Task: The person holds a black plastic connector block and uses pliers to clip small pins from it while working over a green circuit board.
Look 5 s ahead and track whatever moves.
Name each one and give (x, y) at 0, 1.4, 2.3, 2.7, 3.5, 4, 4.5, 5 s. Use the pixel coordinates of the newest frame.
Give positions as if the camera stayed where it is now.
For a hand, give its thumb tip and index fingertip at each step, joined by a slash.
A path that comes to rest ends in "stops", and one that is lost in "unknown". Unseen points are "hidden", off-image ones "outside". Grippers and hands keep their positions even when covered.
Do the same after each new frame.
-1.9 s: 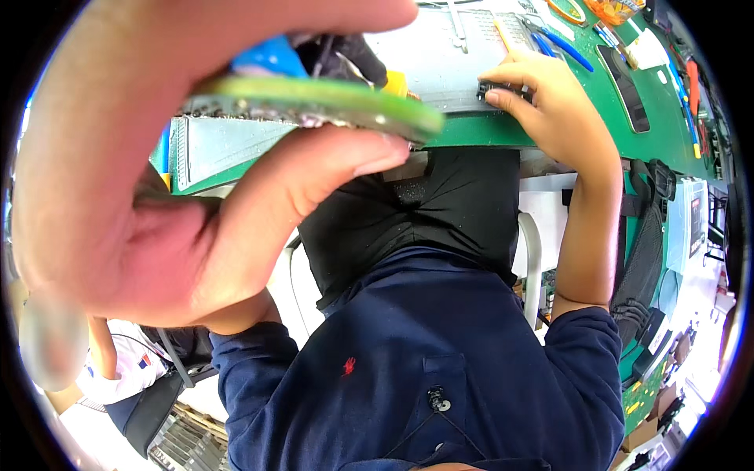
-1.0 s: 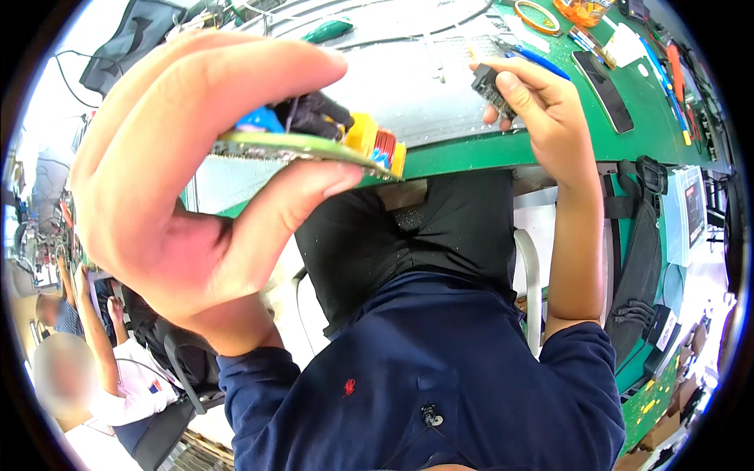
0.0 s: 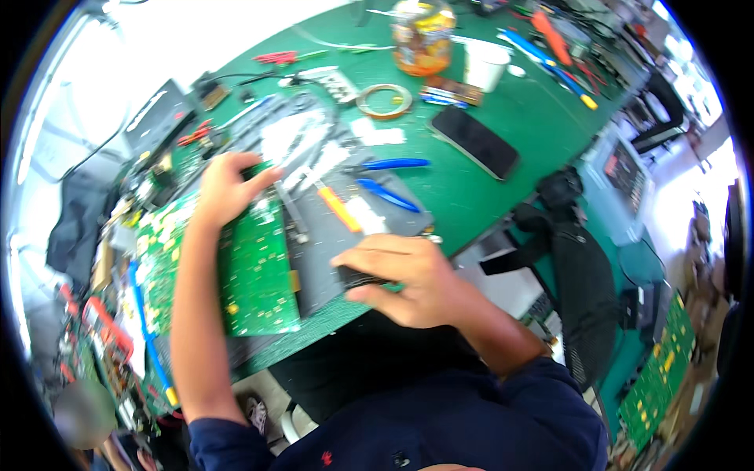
large green circuit board: (242, 253) (212, 278) stops
black plastic connector block: (360, 277) (204, 228) (206, 234) (209, 232) (202, 232) (198, 231) (206, 229) (204, 230)
blue-handled cutting pliers: (379, 177) (379, 177) (338, 161) (247, 175) (264, 202) (298, 199) (264, 155) (221, 193)
left hand: (277, 176)/(260, 176) (197, 235)/(191, 209) (215, 252)/(189, 230) (218, 251)/(198, 224) (218, 241)/(198, 212) (212, 237)/(194, 210) (217, 238)/(197, 214) (213, 236)/(193, 216)
right hand: (355, 297)/(344, 264) (332, 192)/(337, 173) (333, 146)/(333, 132) (249, 149)/(245, 138) (252, 223)/(252, 203) (332, 226)/(292, 164) (301, 180)/(254, 149) (239, 216)/(232, 171)

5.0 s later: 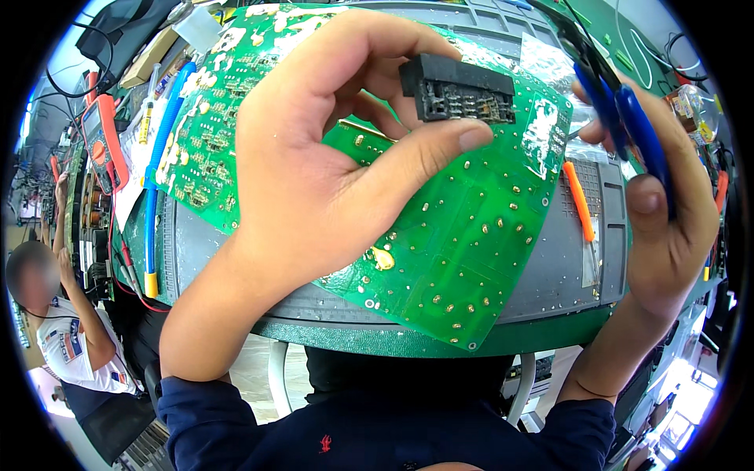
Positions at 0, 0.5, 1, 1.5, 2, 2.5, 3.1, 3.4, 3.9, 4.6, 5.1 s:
black plastic connector block: (459, 91) (465, 89) (464, 93) (451, 89) (470, 93) (472, 101) (462, 116) (434, 76) (388, 15) (396, 30) (389, 38)
blue-handled cutting pliers: (615, 104) (573, 151) (573, 143) (577, 145) (572, 146) (568, 148) (559, 152) (577, 133) (593, 100) (564, 123) (561, 124)
left hand: (483, 123)/(444, 45) (473, 158)/(438, 58) (467, 162)/(436, 62) (465, 174)/(438, 50) (457, 158)/(436, 58) (461, 162)/(445, 71) (445, 157)/(444, 91) (446, 118)/(413, 43) (385, 47)/outside (437, 67)/(442, 1) (391, 54)/outside
right hand: (629, 188)/(611, 81) (602, 236)/(604, 107) (592, 231)/(613, 101) (594, 236)/(617, 102) (590, 242)/(615, 109) (590, 222)/(607, 127) (589, 225)/(594, 142) (603, 218)/(618, 106) (675, 191)/(602, 81) (666, 133)/(572, 109) (666, 139)/(577, 108)

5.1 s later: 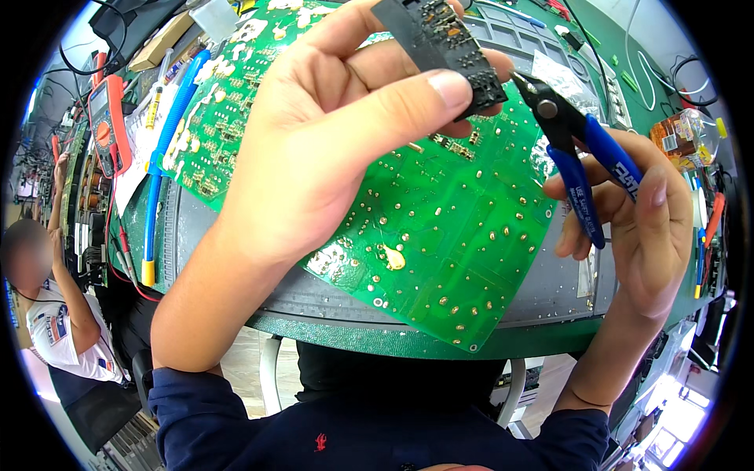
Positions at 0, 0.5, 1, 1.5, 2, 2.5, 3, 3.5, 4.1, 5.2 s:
black plastic connector block: (441, 49) (438, 64) (447, 73) (453, 79) (447, 76) (448, 80) (450, 81) (446, 80) (435, 69) (438, 60)
blue-handled cutting pliers: (575, 144) (575, 159) (574, 154) (573, 149) (576, 148) (577, 149) (573, 147) (570, 141) (583, 133) hidden
left hand: (447, 65)/(487, 19) (449, 65)/(487, 23) (439, 67)/(484, 29) (441, 65)/(483, 32) (437, 65)/(478, 35) (448, 68)/(490, 47) (448, 72)/(489, 50) (469, 86)/(508, 56) (474, 69)/(513, 45) (448, 47)/(500, 25)
right hand: (667, 164)/(588, 130) (601, 261)/(612, 128) unknown

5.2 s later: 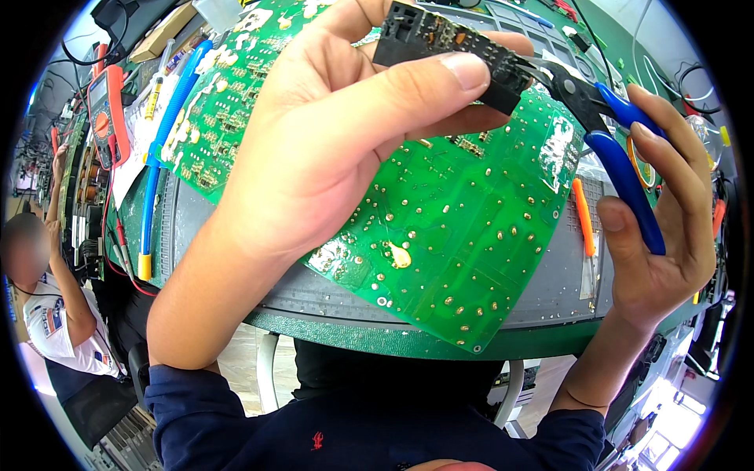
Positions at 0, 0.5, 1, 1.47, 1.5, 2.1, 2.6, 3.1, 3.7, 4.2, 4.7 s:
blue-handled cutting pliers: hidden (598, 117) (592, 113) (592, 111) (588, 110) (587, 108) (592, 110) (585, 108) (579, 110) (641, 119) (591, 150)
left hand: (467, 39)/(516, 21) (464, 26)/(514, 17) (453, 39)/(507, 35) unknown

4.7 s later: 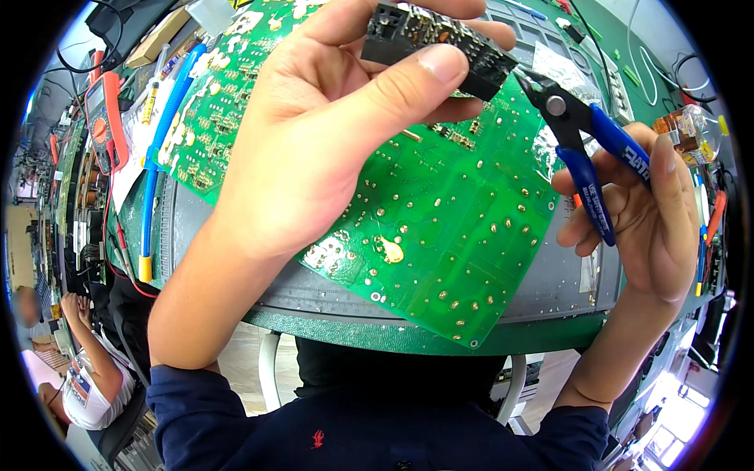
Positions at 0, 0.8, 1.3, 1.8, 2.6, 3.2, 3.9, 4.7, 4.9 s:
black plastic connector block: hidden hidden hidden hidden hidden hidden (430, 50) (451, 79) (453, 86)
blue-handled cutting pliers: (584, 139) (579, 132) (579, 129) (576, 136) (578, 135) (550, 155) (634, 85) (667, 141) (662, 136)
right hand: (677, 133)/(605, 135) (673, 132)/(599, 127) (675, 136)/(603, 125) (672, 133)/(598, 130) (671, 132)/(593, 107) (645, 134)/(580, 111) (703, 134)/(642, 47) (702, 135)/(664, 88) (696, 126)/(649, 71)

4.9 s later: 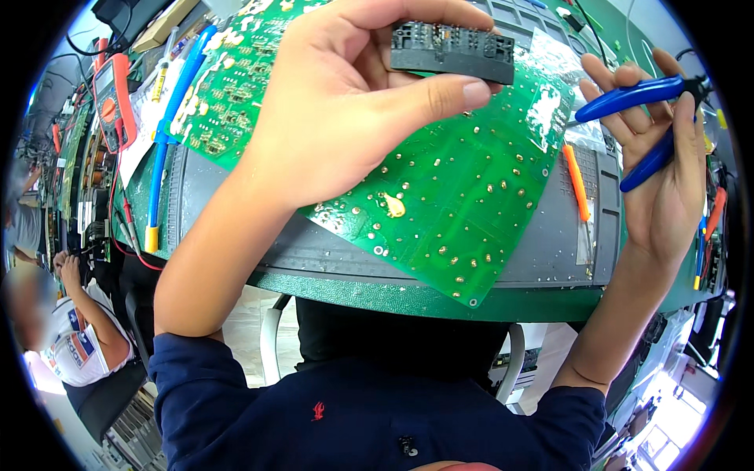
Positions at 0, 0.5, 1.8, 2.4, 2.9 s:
black plastic connector block: (452, 53) (466, 79) (475, 122) (475, 128) (476, 135)
blue-handled cutting pliers: (654, 112) (620, 99) (570, 139) stops
left hand: (486, 87)/(485, 15) (483, 110)/(497, 55) (483, 134)/(522, 96) (483, 145)/(516, 99) (479, 147)/(520, 110)
right hand: (686, 102)/(640, 53) (603, 98)/(589, 47) (559, 174)/(569, 116) stops

